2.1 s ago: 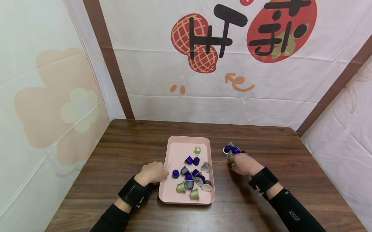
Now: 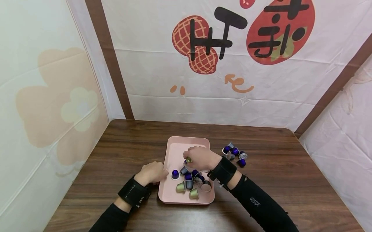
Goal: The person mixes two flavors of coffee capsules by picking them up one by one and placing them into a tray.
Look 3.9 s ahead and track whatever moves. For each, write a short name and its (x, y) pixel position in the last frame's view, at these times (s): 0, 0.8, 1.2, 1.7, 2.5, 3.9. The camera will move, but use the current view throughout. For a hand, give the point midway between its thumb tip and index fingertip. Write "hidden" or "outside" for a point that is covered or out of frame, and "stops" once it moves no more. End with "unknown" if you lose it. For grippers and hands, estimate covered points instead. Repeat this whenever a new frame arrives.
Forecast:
green coffee capsule: (188, 160) (171, 158) stops
gray coffee capsule: (230, 155) (230, 155) (230, 155) (230, 155) (228, 157) (222, 156)
right hand: (178, 161) (180, 161) (195, 154) (220, 151) (220, 157) (214, 156)

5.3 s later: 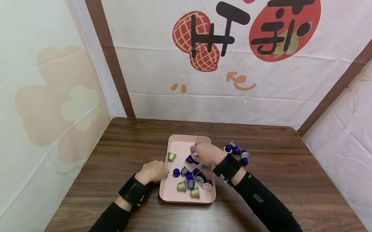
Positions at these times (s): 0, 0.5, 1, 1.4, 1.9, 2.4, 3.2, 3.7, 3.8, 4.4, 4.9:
gray coffee capsule: (195, 155) (192, 157) (196, 165) stops
blue coffee capsule: (244, 161) (244, 161) (244, 161) (244, 161) (244, 161) (244, 161) (244, 161) (243, 163) (243, 163) (240, 161) (232, 158)
right hand: (185, 156) (183, 156) (188, 157) (202, 154) (225, 153) (237, 154) (235, 160) (235, 165) (234, 164) (230, 162) (222, 159)

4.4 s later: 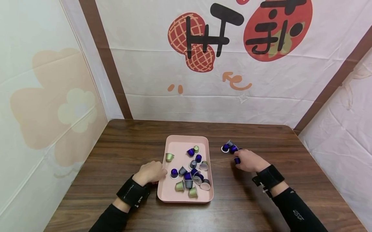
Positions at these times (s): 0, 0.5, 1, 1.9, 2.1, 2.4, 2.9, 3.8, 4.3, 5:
blue coffee capsule: (237, 160) (229, 157) (220, 155) (205, 156) (201, 157) (197, 159) (191, 161) (186, 166) stops
right hand: (227, 162) (219, 158) (209, 155) (195, 158) (191, 159) (187, 160) (181, 163) (206, 154) (227, 151) (231, 154)

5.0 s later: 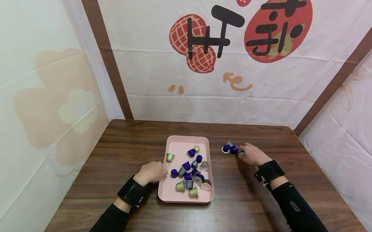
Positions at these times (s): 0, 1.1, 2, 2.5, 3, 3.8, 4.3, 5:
blue coffee capsule: (241, 155) (243, 160) (239, 161) (228, 160) (213, 154) (181, 161) (175, 160) (175, 160)
right hand: (231, 155) (233, 159) (229, 160) (218, 162) (202, 155) (173, 160) (184, 153) (223, 147)

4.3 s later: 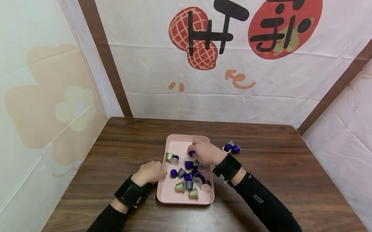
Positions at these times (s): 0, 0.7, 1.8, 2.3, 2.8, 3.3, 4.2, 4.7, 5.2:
blue coffee capsule: (236, 149) hidden (236, 155) (235, 159) (225, 159) (211, 159) (187, 162) (178, 167) (178, 167)
right hand: (183, 153) (224, 146) (226, 157) (224, 160) (215, 161) (200, 161) (177, 164) (180, 160) (206, 149)

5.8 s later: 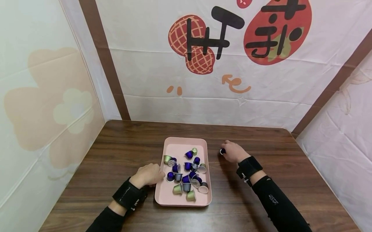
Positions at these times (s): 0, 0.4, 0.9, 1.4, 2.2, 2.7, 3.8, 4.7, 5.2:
blue coffee capsule: (223, 151) (222, 155) (221, 157) (220, 158) (206, 156) (194, 160) (182, 172) stops
right hand: (215, 152) (213, 156) (213, 158) (210, 159) (197, 157) (183, 161) (194, 155) (217, 149) (219, 151)

